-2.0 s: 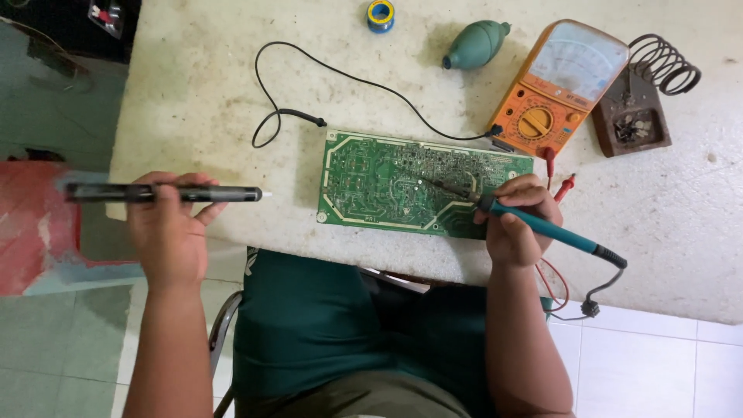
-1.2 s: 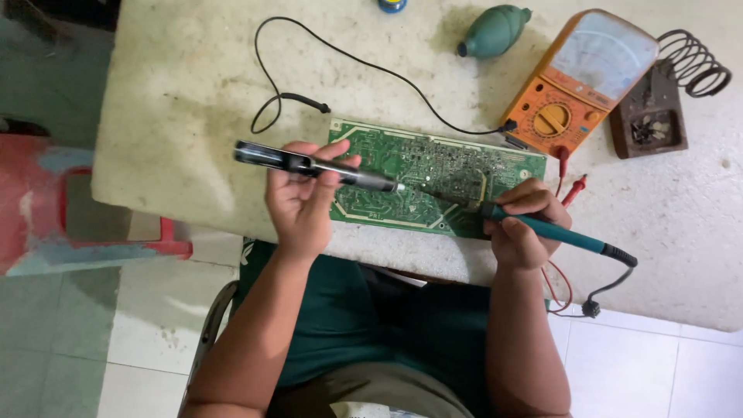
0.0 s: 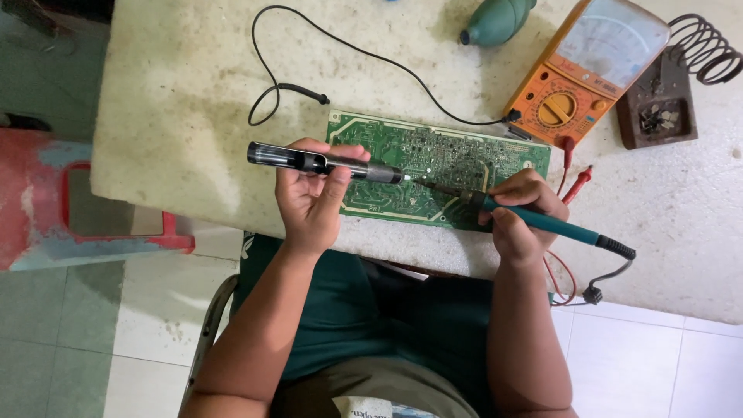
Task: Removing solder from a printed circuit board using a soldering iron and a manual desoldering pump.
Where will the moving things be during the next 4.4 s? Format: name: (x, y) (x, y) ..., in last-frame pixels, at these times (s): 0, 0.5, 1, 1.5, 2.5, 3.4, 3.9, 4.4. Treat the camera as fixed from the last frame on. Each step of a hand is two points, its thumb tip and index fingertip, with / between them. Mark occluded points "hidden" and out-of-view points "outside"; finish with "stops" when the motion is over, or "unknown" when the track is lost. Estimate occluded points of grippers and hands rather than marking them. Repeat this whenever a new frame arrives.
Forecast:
black desoldering pump: (327, 165) (305, 167) (209, 199) (222, 191) (310, 180) (208, 188) (218, 175) (220, 180)
left hand: (347, 169)/(327, 150) (326, 171)/(311, 155) (135, 237)/(232, 208) (209, 188)/(234, 192) (306, 185)/(292, 174) (136, 213)/(229, 198) (162, 179)/(241, 176) (207, 182)/(228, 180)
right hand: (492, 209)/(501, 204) (495, 208)/(501, 204) (508, 206)/(511, 203) (508, 210)/(512, 203) (509, 209)/(514, 203) (513, 210)/(515, 201) (515, 209)/(515, 200) (516, 209)/(522, 203)

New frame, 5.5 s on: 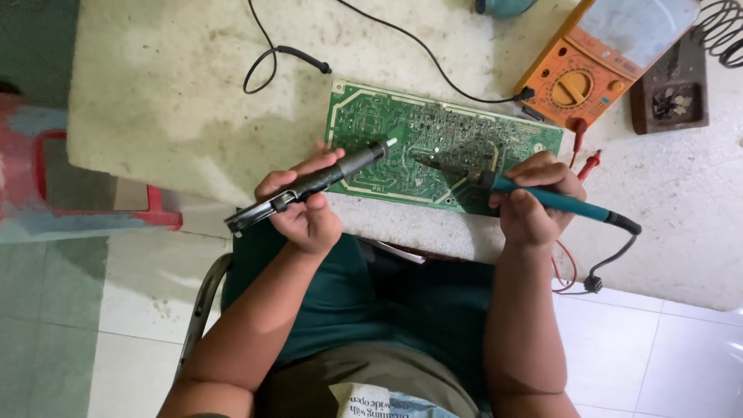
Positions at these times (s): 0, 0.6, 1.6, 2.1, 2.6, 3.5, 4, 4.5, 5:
black desoldering pump: (311, 183) (333, 206) (319, 191) (314, 192) (186, 185) (187, 163) (112, 176) (191, 185) (225, 173)
left hand: (318, 200)/(293, 178) (353, 225)/(326, 207) (333, 204)/(316, 183) (321, 202)/(312, 184) (144, 239)/(203, 186) (225, 156)/(215, 159) (171, 164)/(159, 150) (142, 200)/(193, 176) (166, 193)/(262, 171)

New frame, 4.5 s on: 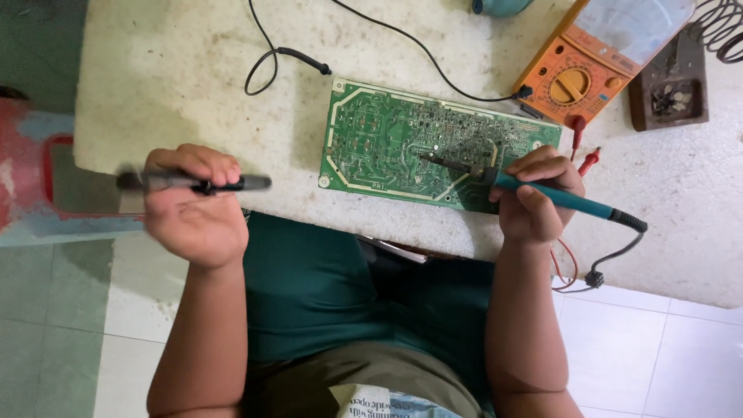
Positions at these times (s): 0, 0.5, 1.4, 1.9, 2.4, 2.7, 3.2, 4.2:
black desoldering pump: (195, 182) (228, 171) (209, 153) (191, 163) (157, 177) (261, 193) (312, 196) (314, 196)
teal soldering iron: (533, 189) (535, 189) (535, 189) (536, 189) (535, 190) (532, 190) (527, 197) (519, 200)
left hand: (146, 197)/(196, 174) (170, 190)/(264, 169) (169, 155)/(223, 157) (173, 167)/(204, 159) (154, 188)/(150, 163) (242, 193)/(239, 183) (306, 207)/(300, 187) (307, 203)/(301, 185)
right hand: (521, 187)/(526, 182) (524, 188)/(528, 182) (524, 189)/(527, 181) (523, 188)/(528, 180) (525, 187)/(525, 182) (525, 190)/(524, 181) (513, 198)/(521, 189) (494, 199)/(506, 196)

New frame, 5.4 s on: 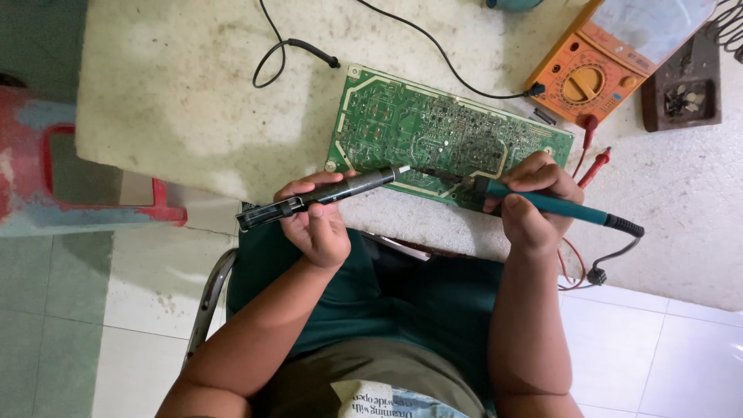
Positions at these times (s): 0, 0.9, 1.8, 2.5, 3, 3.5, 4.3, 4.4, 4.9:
black desoldering pump: (320, 195) (286, 206) (195, 185) (199, 179) (199, 181) (237, 190) (211, 168) (204, 168) (167, 150)
left hand: (318, 207)/(311, 187) (273, 211)/(277, 195) (197, 175)/(197, 171) (218, 166)/(212, 166) (134, 220)/(215, 184) (171, 218)/(259, 198) (221, 165)/(237, 168) (227, 159)/(230, 164) (187, 145)/(182, 136)
right hand: (506, 197)/(514, 192) (506, 196)/(515, 192) (513, 194)/(521, 190) (501, 196)/(514, 192) (523, 193)/(529, 189) (525, 195)/(530, 189) (521, 193)/(527, 189) (516, 194)/(524, 188) (511, 189)/(515, 186)

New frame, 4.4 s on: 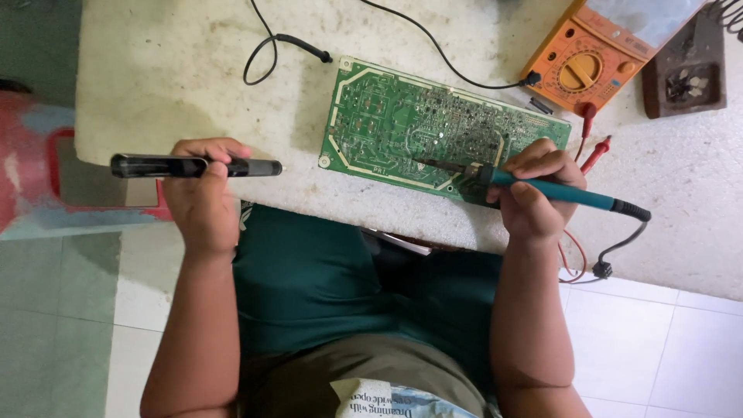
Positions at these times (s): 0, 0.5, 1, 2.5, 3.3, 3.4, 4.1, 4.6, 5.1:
black desoldering pump: (197, 167) (160, 149) (290, 173) (291, 187) (312, 219) (316, 214) (264, 207) (314, 202) (313, 203)
left hand: (219, 157)/(224, 162) (180, 144)/(174, 135) (299, 172)/(295, 163) (308, 186)/(307, 180) (310, 223)/(336, 238) (319, 215)/(334, 236) (281, 202)/(281, 195) (328, 202)/(324, 188) (325, 201)/(323, 189)

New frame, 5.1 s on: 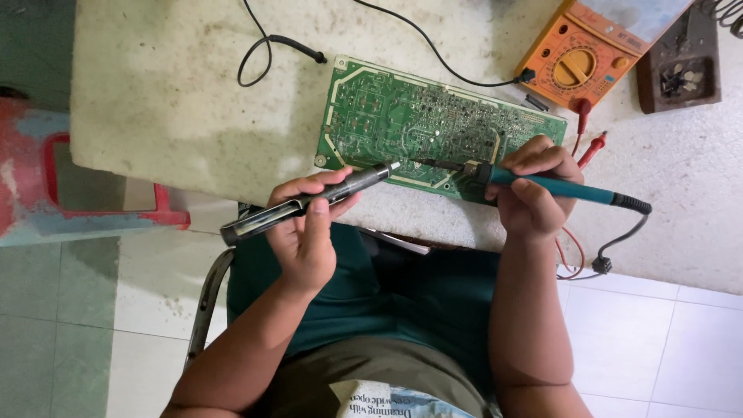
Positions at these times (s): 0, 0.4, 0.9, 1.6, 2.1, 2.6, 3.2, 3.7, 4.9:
black desoldering pump: (309, 202) (273, 198) (221, 202) (277, 220) (268, 224) (240, 181) (243, 166) (247, 168) (455, 5)
teal soldering iron: (531, 183) (531, 183) (532, 183) (558, 192) (575, 215) (690, 266) outside outside outside
left hand: (321, 200)/(319, 188) (277, 193)/(276, 183) (222, 193)/(223, 190) (258, 244)/(299, 238) (265, 203)/(293, 242) (257, 177)/(259, 171) (235, 157)/(238, 154) (242, 158)/(244, 157) (457, 21)/(482, 14)
right hand: (514, 180)/(521, 176) (515, 180)/(522, 176) (516, 179)/(521, 175) (543, 191)/(550, 187) (564, 220)/(572, 207) (698, 287)/(700, 271) outside outside (663, 138)/(683, 132)

